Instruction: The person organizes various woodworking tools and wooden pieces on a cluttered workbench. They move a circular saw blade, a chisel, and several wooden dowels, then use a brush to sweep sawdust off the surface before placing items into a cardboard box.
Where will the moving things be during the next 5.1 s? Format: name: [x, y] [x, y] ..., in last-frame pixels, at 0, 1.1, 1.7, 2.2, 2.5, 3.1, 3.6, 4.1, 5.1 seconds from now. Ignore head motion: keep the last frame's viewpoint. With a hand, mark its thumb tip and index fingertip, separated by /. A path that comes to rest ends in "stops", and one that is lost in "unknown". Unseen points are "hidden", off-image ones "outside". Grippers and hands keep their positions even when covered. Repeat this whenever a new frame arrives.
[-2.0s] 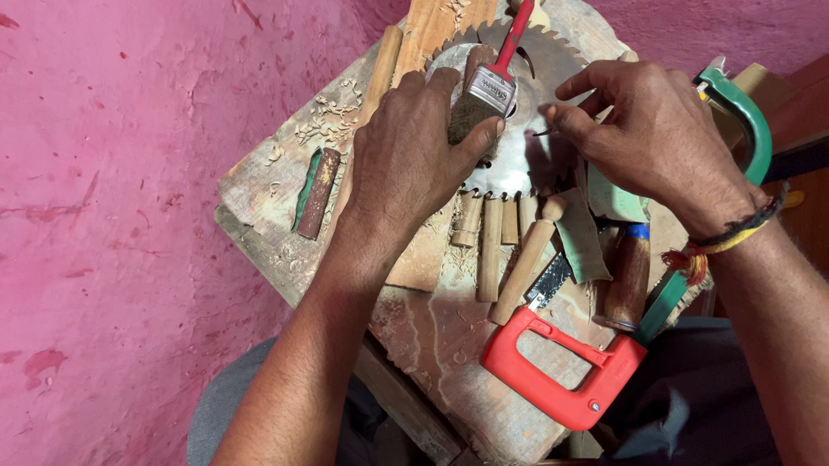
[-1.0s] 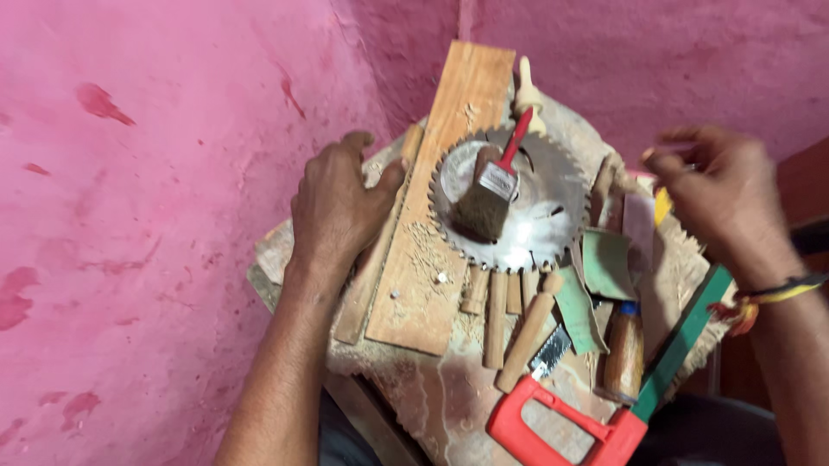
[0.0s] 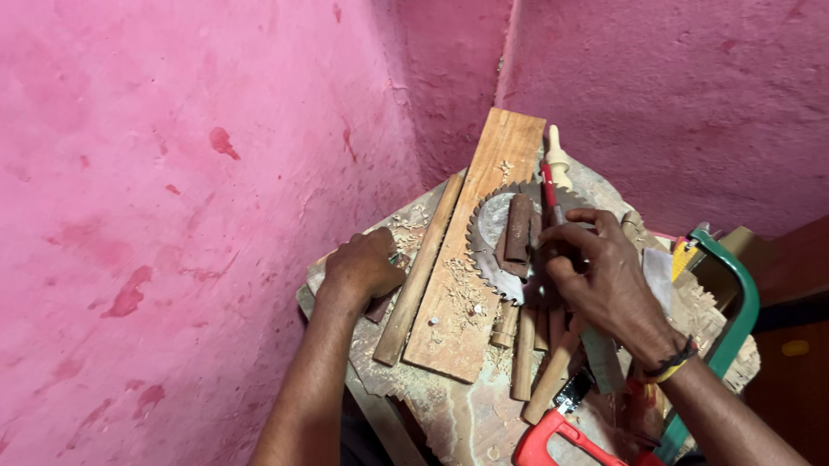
red-handled paintbrush: [554, 223] [506, 219] [354, 258] stops
large circular saw blade: [531, 243] [531, 243] [531, 243] [531, 243] [545, 242] [564, 226] [560, 223] [549, 186] [529, 214]
small cutting disc with brown sandpaper pieces: [513, 230] [513, 230] [513, 230] [513, 230] [513, 230] [523, 206] [517, 196] [484, 157] [473, 213]
left hand: [396, 278]/[388, 249] [507, 222]/[500, 207] [349, 257]/[363, 249] [349, 263]/[346, 240] [475, 216]/[449, 196] [541, 224]/[491, 195] [529, 220]/[467, 167] [482, 165]/[459, 140] [471, 210]/[472, 216]
right hand: [558, 261]/[549, 240] [540, 273]/[535, 235] [634, 242]/[629, 224] [613, 246]/[621, 243] [587, 234]/[590, 248] [603, 209]/[603, 225] [612, 208]/[607, 215] [610, 220]/[589, 203] [622, 217]/[566, 201]

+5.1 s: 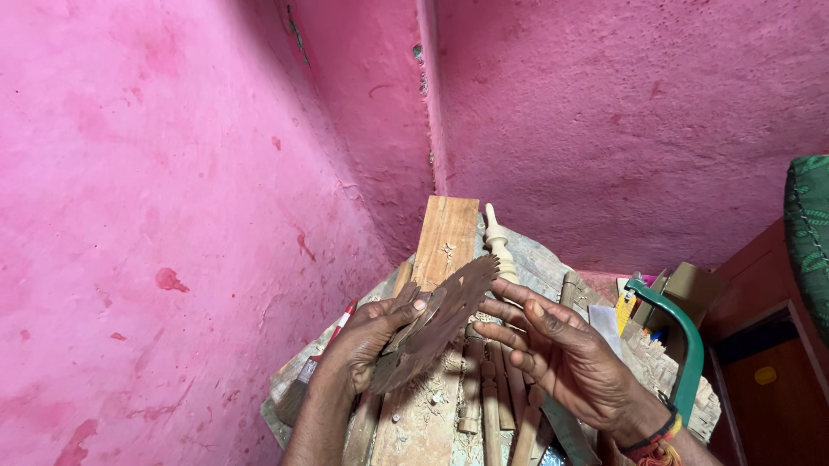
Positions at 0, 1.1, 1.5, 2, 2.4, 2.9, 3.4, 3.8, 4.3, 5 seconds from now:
large circular saw blade: [438, 322] [456, 303] [467, 294] [581, 233] [646, 239] [500, 293] [476, 303] [432, 274] [426, 273] [430, 279]
small cutting disc with brown sandpaper pieces: [407, 317] [405, 285] [390, 290] [335, 284] [395, 293] [428, 295] [429, 291] [387, 279] [380, 280] [382, 284]
green hacksaw with red handle: [686, 388] [686, 388] [686, 388] [686, 388] [686, 388] [686, 388] [686, 388] [679, 444] [674, 436] [659, 451]
left hand: [417, 306]/[425, 308] [415, 277]/[394, 255] [393, 278]/[379, 267] [332, 275]/[325, 273] [387, 283]/[385, 282] [419, 278]/[416, 279] [417, 268]/[409, 267] [373, 260]/[364, 264] stops
right hand: [537, 301]/[496, 287] [534, 304]/[523, 276] [547, 291]/[537, 266] [664, 240]/[659, 230] [721, 247]/[722, 242] [567, 278]/[554, 266] [540, 283]/[527, 274] [660, 297]/[677, 270] [666, 313]/[664, 287] [637, 310]/[637, 293]

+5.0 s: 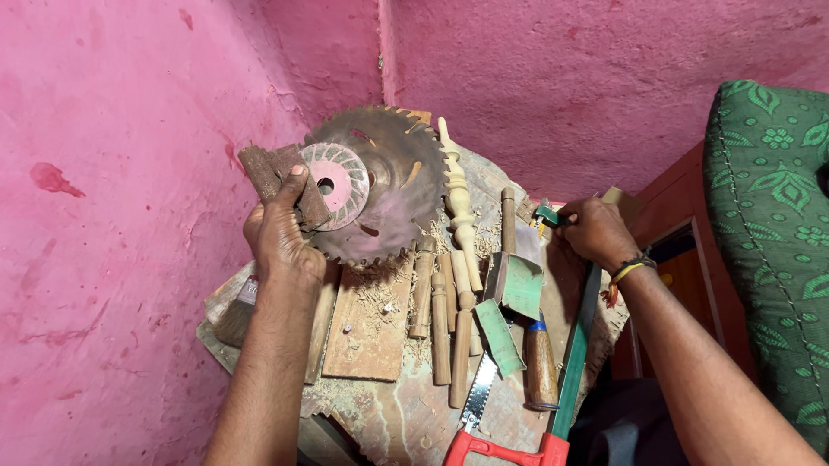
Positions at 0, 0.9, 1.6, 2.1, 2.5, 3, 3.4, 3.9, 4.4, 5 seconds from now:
large circular saw blade: [368, 186] [312, 168] [312, 213] [369, 235] [382, 233] [378, 240] stops
small cutting disc with brown sandpaper pieces: [312, 186] [206, 200] [180, 250] [299, 248] [331, 234] [323, 240] [321, 243] [323, 243] [314, 261] [314, 261]
wooden-handled chisel with blue collar: [536, 329] [523, 331] [553, 311] [576, 292] [582, 288] [543, 307] [524, 310] [512, 314] [490, 340] [409, 407]
green hacksaw with red handle: [578, 343] [564, 373] stops
left hand: [300, 173]/[290, 174] [236, 166]/[232, 171] [247, 201]/[246, 212] [321, 208]/[321, 211] [338, 212]/[334, 215] [340, 217]/[323, 224] [337, 223]/[303, 216] [341, 216]/[313, 218] [330, 224]/[291, 200] [302, 321]/[256, 277]
right hand: [560, 229]/[561, 214] [536, 244]/[540, 254] [571, 217]/[584, 224] [578, 202]/[570, 203] [549, 193]/[544, 184] [534, 202]/[528, 191] [524, 203]/[519, 193] [521, 202]/[516, 196] [512, 213]/[509, 203] [479, 223]/[477, 211]

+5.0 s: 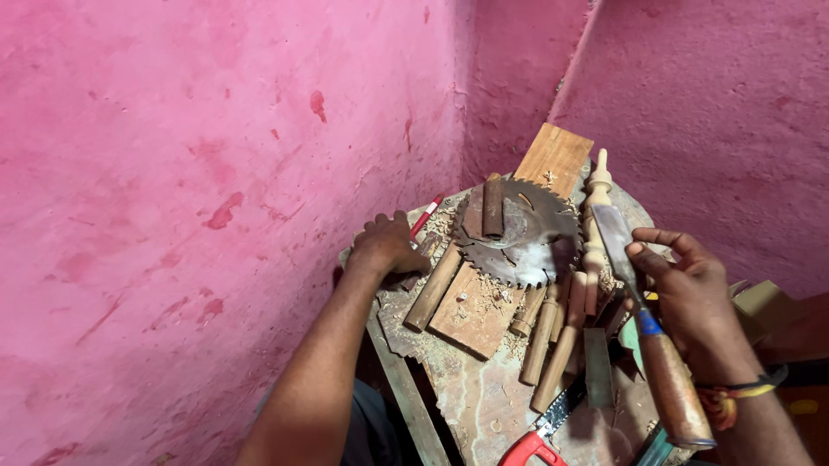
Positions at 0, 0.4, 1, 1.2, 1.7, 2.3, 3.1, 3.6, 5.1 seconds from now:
red-handled paintbrush: [414, 230] [398, 223] [554, 236] [597, 246] [647, 260] [686, 244] [682, 239] [678, 245] [657, 253]
large circular saw blade: [517, 232] [517, 232] [517, 232] [517, 232] [517, 232] [517, 232] [548, 245] [554, 250] [554, 250]
wooden-handled chisel with blue collar: [650, 325] [603, 336] [624, 339] [611, 344] [642, 343] [672, 338] [675, 332] [685, 335] [674, 340]
rolled brown sandpaper with green backing: [407, 277] [451, 272] [555, 262] [576, 268] [637, 287] [677, 278] [683, 272] [689, 277] [674, 281]
long wooden dowel: [446, 267] [446, 267] [446, 267] [446, 267] [446, 267] [441, 280] [464, 284] [470, 280] [470, 280]
flat wooden plank: [513, 243] [513, 243] [513, 243] [513, 243] [513, 243] [509, 243] [526, 254] [535, 256] [535, 256]
left hand: [423, 274]/[397, 223] [415, 245]/[399, 228] [569, 247]/[551, 221] [599, 291]/[584, 249] [476, 195]/[471, 179] [476, 228]/[458, 202] [505, 255]/[475, 221] [471, 211]/[477, 199] [448, 311]/[447, 296]
right hand: [635, 245]/[632, 235] [599, 256]/[601, 241] [617, 231]/[592, 255] [592, 249]/[575, 268] [641, 243]/[630, 254] [687, 224]/[679, 239] [696, 221]/[689, 238] [701, 226]/[692, 238] [684, 237]/[678, 254]

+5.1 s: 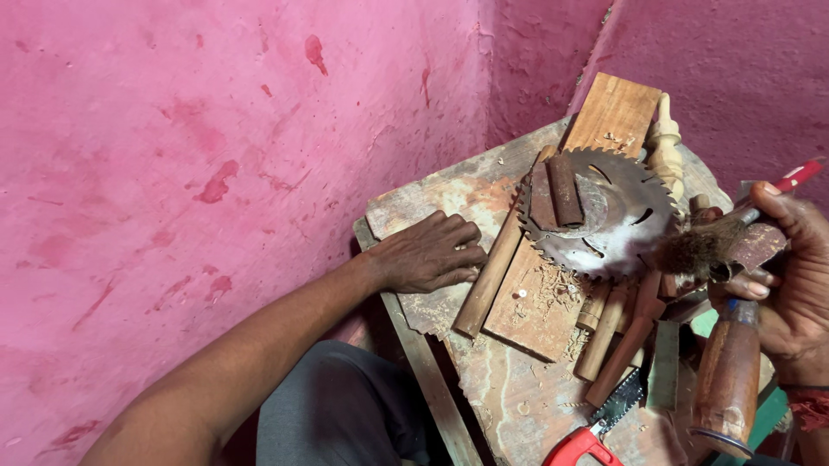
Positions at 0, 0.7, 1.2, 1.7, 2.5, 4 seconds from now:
red-handled paintbrush: [740, 217] [739, 225] [743, 220] [800, 214] outside [825, 207]
wooden-handled chisel with blue collar: [740, 318] [736, 323] [743, 315] [785, 314] [826, 309] [797, 304]
rolled brown sandpaper with green backing: [749, 251] [749, 256] [755, 251] [807, 246] outside [823, 237]
left hand: [475, 280]/[474, 263] [477, 256]/[470, 238] [466, 216]/[464, 213] [607, 264]/[592, 261] [457, 220]/[413, 183] [439, 278]/[477, 253]
right hand: [766, 199]/[756, 219] [769, 196]/[764, 210] [779, 194]/[779, 211] outside outside outside

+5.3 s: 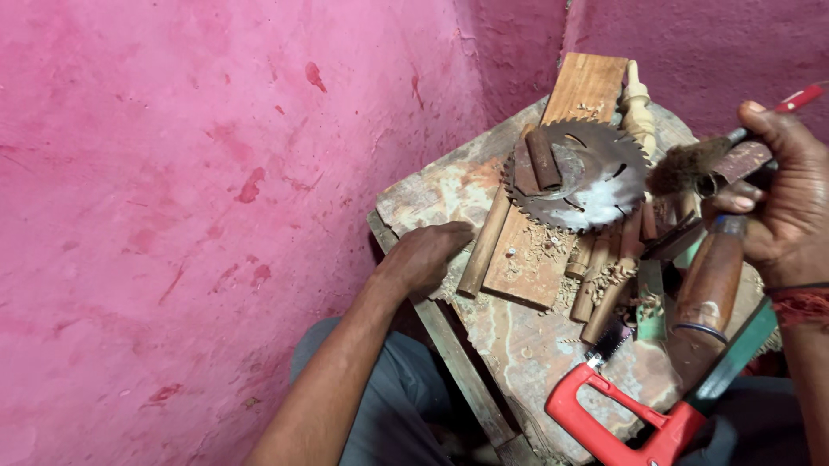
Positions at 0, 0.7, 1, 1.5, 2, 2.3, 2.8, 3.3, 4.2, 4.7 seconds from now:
red-handled paintbrush: [728, 140] [724, 144] [721, 143] [734, 136] [738, 143] [744, 146] [734, 141] [735, 144] [649, 158] [644, 156]
large circular saw blade: [576, 175] [576, 175] [576, 175] [576, 175] [576, 175] [576, 175] [570, 168] [564, 165] [426, 178] [426, 177]
small cutting disc with brown sandpaper pieces: [543, 162] [543, 162] [543, 162] [543, 162] [543, 162] [543, 162] [542, 160] [540, 156] [405, 169] [407, 170]
wooden-handled chisel with blue collar: [728, 230] [726, 232] [723, 232] [732, 229] [739, 234] [741, 235] [736, 228] [738, 232] [668, 236] [663, 232]
rolled brown sandpaper with green backing: [734, 167] [731, 170] [729, 170] [740, 164] [746, 169] [753, 171] [742, 168] [745, 169] [661, 181] [656, 176]
left hand: [440, 250]/[469, 235] [453, 250]/[464, 247] [449, 246]/[456, 250] [502, 224]/[512, 222] [580, 234]/[582, 229] [520, 146]/[495, 152] [547, 152]/[510, 151] [549, 144]/[513, 139] [403, 157]/[391, 142] [407, 157]/[392, 145]
right hand: [752, 110]/[765, 141] [741, 104]/[762, 143] [741, 112]/[754, 140] [760, 108]/[768, 135] [766, 110]/[778, 135] [767, 110]/[779, 135] [757, 115]/[762, 133] [754, 116]/[757, 138] [662, 129]/[663, 142] [656, 129]/[660, 138]

